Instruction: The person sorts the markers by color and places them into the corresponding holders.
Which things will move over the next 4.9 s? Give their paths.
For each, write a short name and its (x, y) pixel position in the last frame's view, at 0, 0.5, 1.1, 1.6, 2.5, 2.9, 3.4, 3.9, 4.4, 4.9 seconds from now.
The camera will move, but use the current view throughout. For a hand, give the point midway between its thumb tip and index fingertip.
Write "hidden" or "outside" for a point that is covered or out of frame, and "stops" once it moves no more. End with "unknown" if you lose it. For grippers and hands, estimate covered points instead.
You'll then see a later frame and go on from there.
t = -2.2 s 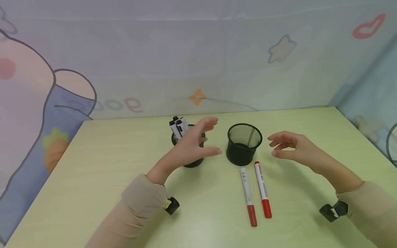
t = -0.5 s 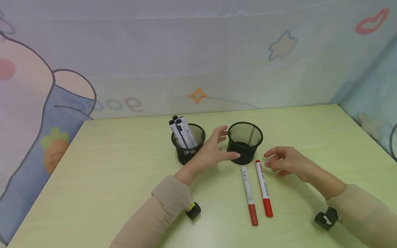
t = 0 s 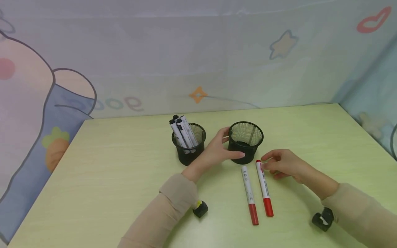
white marker with red cap and red end plug: (264, 188) (264, 188) (265, 188) (273, 186) (277, 181) (279, 173) (281, 165) (283, 157) (285, 148) (286, 140)
right hand: (256, 162) (253, 164) (250, 166) (251, 167) (256, 160) (261, 151) (266, 144) (270, 137) (274, 128) (277, 120)

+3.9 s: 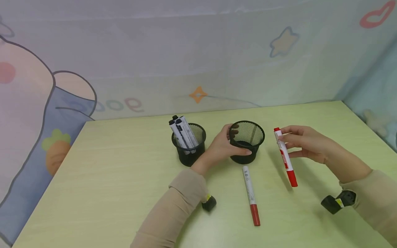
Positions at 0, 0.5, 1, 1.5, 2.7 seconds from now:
white marker with red cap and red end plug: (285, 156) (287, 147) (287, 140) (282, 134) (270, 129)
right hand: (271, 137) (275, 127) (278, 119) (274, 114) (264, 109)

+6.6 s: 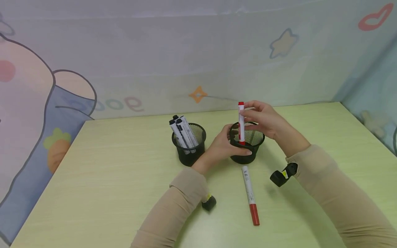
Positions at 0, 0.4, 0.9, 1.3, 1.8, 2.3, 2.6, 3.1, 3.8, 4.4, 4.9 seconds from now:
white marker with red cap and red end plug: (242, 129) (239, 132) (237, 137) (238, 138) (239, 137) (242, 136) stops
right hand: (237, 111) (232, 116) (230, 123) (230, 124) (233, 122) (238, 120) (243, 119) (249, 121) (257, 133) (262, 146) (261, 157)

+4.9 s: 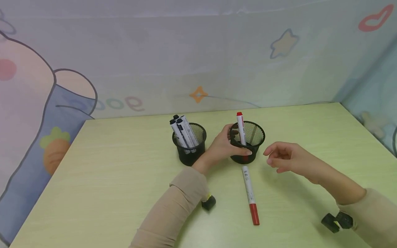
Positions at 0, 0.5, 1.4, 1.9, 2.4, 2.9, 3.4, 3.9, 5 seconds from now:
white marker with red cap and flat end: (251, 195) (251, 195) (251, 195) (251, 195) (250, 195) (256, 195) (261, 193) (261, 194) (254, 189)
right hand: (261, 157) (258, 162) (251, 167) (246, 169) (243, 172) (242, 175) (242, 176) (241, 176) (238, 172)

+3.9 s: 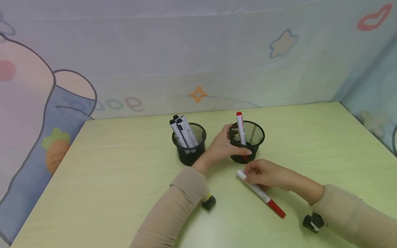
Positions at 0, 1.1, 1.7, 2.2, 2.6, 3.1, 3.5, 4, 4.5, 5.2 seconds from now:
white marker with red cap and flat end: (261, 194) (253, 189) (251, 183) (252, 179) (252, 171) (254, 164) (253, 159) (254, 153) (256, 147) (256, 139)
right hand: (241, 176) (238, 172) (238, 165) (239, 160) (241, 154) (242, 148) (243, 142) (244, 137) (246, 130) (247, 121)

